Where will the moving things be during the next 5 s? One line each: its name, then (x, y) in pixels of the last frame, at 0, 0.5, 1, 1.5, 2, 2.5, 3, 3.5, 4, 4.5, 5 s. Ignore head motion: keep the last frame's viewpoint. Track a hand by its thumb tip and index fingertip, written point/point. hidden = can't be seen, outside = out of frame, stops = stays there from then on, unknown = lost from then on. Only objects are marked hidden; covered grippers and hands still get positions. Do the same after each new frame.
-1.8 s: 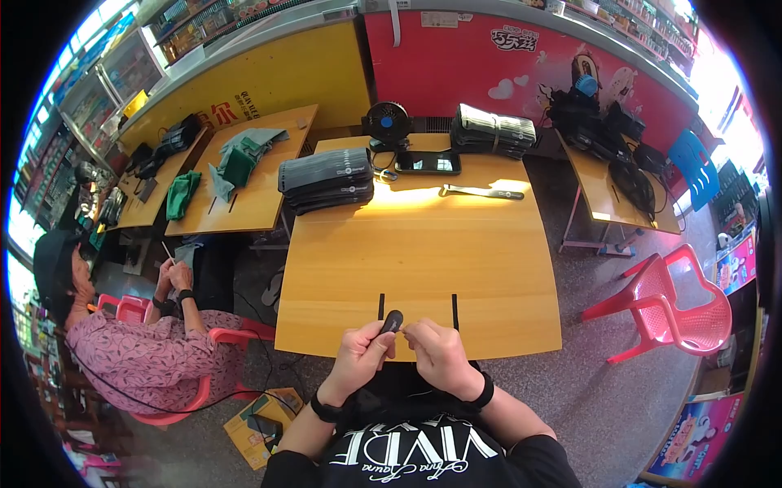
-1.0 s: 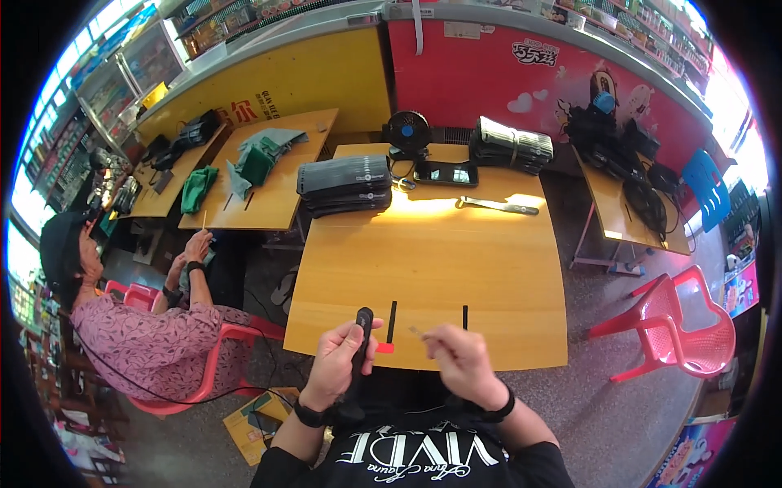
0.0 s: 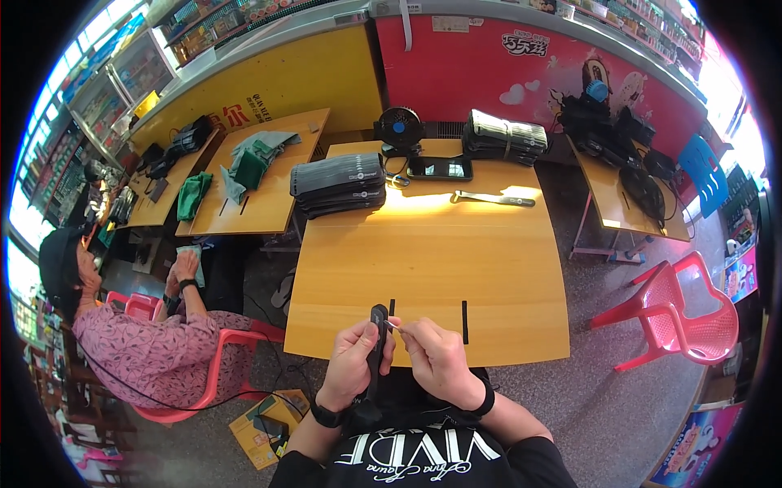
bunch of dark gray straps: (375, 356) (385, 337) (392, 368) (384, 357) (384, 352) (385, 356) (388, 356) (390, 362) (400, 366) (402, 355) (392, 387)
thin metal pick tool: (395, 325) (401, 332) (407, 339) (415, 316) (403, 318) (407, 317) (410, 318) hidden hidden hidden (406, 376)
left hand: (370, 322)/(396, 323) (391, 337)/(401, 325) (394, 330)/(409, 332) (376, 323)/(397, 323) (374, 316)/(399, 318) (377, 317)/(403, 321) (381, 320)/(404, 321) (394, 331)/(411, 329) (398, 329)/(414, 326) (403, 360)/(411, 353) (401, 380)/(399, 366)
right hand: (410, 337)/(406, 334) (406, 340)/(411, 338) (409, 340)/(421, 344) (408, 325)/(421, 315) (414, 320)/(416, 322) (419, 319)/(421, 323) (423, 320)/(425, 324) (413, 334)/(424, 337) (420, 332)/(426, 334) (418, 358)/(434, 356) (415, 377)/(422, 385)

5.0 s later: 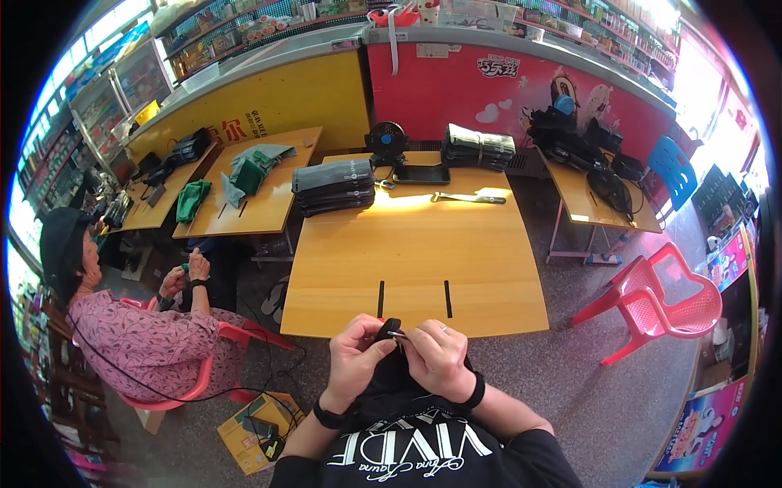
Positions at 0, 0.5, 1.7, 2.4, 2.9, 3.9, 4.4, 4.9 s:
bunch of dark gray straps: (386, 348) (382, 340) (339, 316) (374, 328) (379, 342) (379, 342) (375, 342) (382, 323)
thin metal pick tool: (398, 335) (379, 336) hidden hidden (392, 310) (388, 315) (388, 317) hidden
gray strap with white logo: hidden (374, 371) (464, 224) (471, 207) stops
left hand: (394, 341)/(392, 328) (378, 323)/(389, 320) (322, 282)/(340, 285) (364, 295)/(378, 291) (371, 308)/(387, 304) (372, 312)/(388, 307) (379, 318)/(386, 316) (387, 327)/(391, 328)
right hand: (406, 338)/(413, 342) (397, 342)/(398, 339) (503, 219)/(509, 212) (458, 268)/(453, 260) (401, 318)/(396, 314) (399, 329)/(396, 324) (404, 331)/(398, 324) (411, 324)/(403, 318)

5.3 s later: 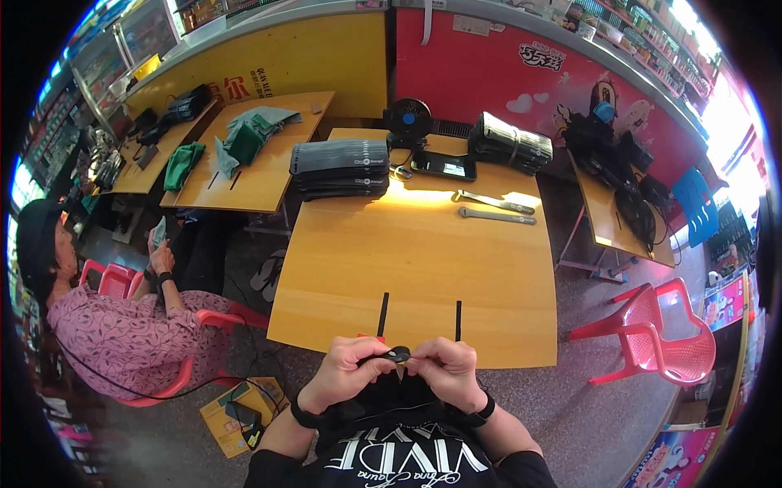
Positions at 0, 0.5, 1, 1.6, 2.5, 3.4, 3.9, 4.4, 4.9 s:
bunch of dark gray straps: (389, 356) (367, 354) (384, 343) (377, 379) (318, 321) (349, 331) (360, 333) (371, 342) (376, 359)
gray strap with white logo: hidden hidden hidden hidden (505, 254) (503, 243) (504, 235) (502, 228) (502, 228)
left hand: (394, 363)/(395, 358) (375, 361)/(376, 357) (396, 345)/(398, 340) (390, 353)/(403, 344) (278, 268)/(299, 265) (336, 286)/(356, 290) (353, 290)/(370, 293) (369, 301)/(385, 293) (372, 318)/(395, 316)
right hand: (409, 360)/(416, 360) (499, 344)/(510, 336) (416, 348)/(408, 333) (401, 368)/(405, 360) (541, 257)/(546, 265) (504, 253)/(506, 244) (496, 260)/(500, 248) (490, 278)/(486, 270) (403, 341)/(399, 338)

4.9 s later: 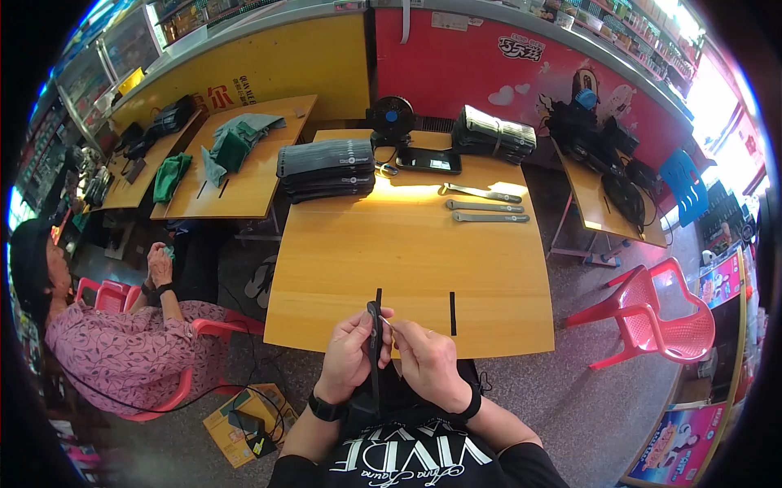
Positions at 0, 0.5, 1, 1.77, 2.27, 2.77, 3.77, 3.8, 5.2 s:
bunch of dark gray straps: (374, 355) (378, 356) (377, 358) (374, 335) (378, 329) (360, 339) (379, 331) (379, 330) (371, 356)
thin metal pick tool: (387, 322) (387, 324) (385, 327) hidden hidden (489, 254) hidden hidden hidden
left hand: (367, 314)/(390, 311) (367, 314)/(390, 316) (366, 317)/(388, 320) (375, 322)/(386, 330) (378, 320)/(377, 338) (363, 324)/(374, 333) (378, 325)/(390, 317) (380, 326)/(391, 318) (361, 322)/(382, 318)
right hand: (400, 334)/(396, 332) (404, 341)/(396, 335) (403, 347)/(395, 341) (404, 346)/(390, 326) (405, 336)/(406, 329) (491, 281)/(487, 276) (403, 329)/(403, 327) (402, 329)/(404, 328) (385, 347)/(383, 336)

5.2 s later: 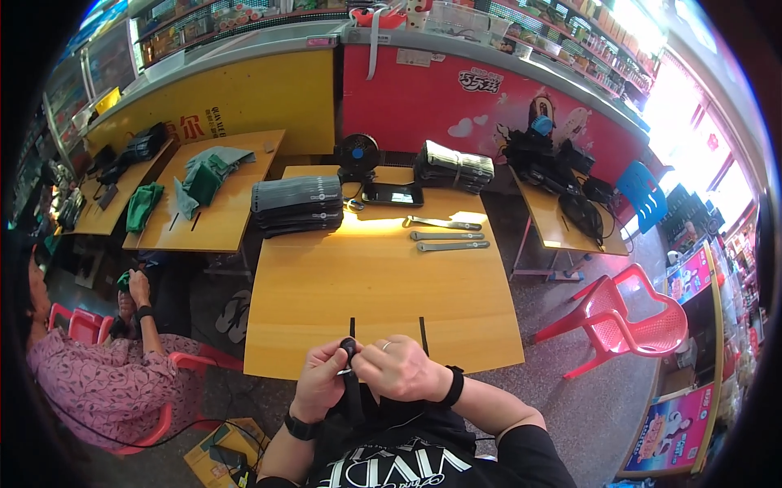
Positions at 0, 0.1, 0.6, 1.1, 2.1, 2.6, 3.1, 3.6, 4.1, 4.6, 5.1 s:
bunch of dark gray straps: (351, 381) (340, 367) (246, 351) (292, 368) (323, 380) (361, 381) (362, 382) (363, 381) (363, 380) (360, 364) (366, 371)
thin metal pick tool: hidden hidden hidden hidden hidden (366, 353) (364, 353) (367, 353) (367, 352) (374, 350) (381, 348)
gray strap with white logo: hidden (340, 384) (494, 290) (471, 302) (458, 257) stops
left hand: (338, 350)/(357, 346) (330, 344)/(350, 342) (198, 314)/(209, 307) (253, 322)/(272, 323) (307, 337)/(326, 337) (346, 345)/(364, 341) (349, 348)/(366, 347) (349, 348)/(365, 348) (349, 348)/(368, 348) (364, 357)/(371, 361) (372, 373)/(368, 380)
right hand: (364, 372)/(361, 361) (362, 382)/(357, 370) (531, 285)/(530, 298) (497, 304)/(491, 293) (461, 291)/(455, 273) (375, 364)/(368, 359) (378, 364)/(373, 358) (379, 366)/(373, 360) (381, 367)/(374, 359) (383, 370)/(379, 353) (406, 361)/(401, 351)

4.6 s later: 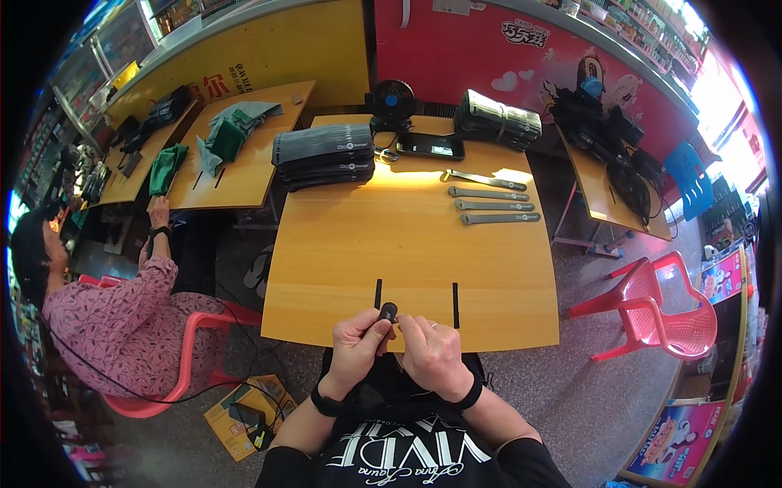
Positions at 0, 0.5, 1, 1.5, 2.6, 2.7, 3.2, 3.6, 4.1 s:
bunch of dark gray straps: (382, 329) (389, 337) (374, 324) (372, 340) (373, 330) (373, 337) (376, 349) (360, 356) (236, 292)
thin metal pick tool: (399, 314) (407, 313) (415, 311) (397, 313) hidden hidden (385, 322) hidden hidden
left hand: (388, 321)/(395, 326) (395, 340)/(390, 346) (376, 314)/(388, 314) (375, 310)/(391, 309) (374, 333)/(382, 330) (380, 329)/(391, 331) (377, 312)/(388, 306) (377, 315)/(390, 316) (202, 267)/(205, 264)
right hand: (408, 337)/(404, 318) (433, 329)/(429, 318) (426, 323)/(426, 318) (408, 324)/(406, 320) (390, 333)/(404, 332) (390, 333)/(404, 332) (393, 330)/(403, 330) (393, 340)/(391, 329) (536, 342)/(529, 354)

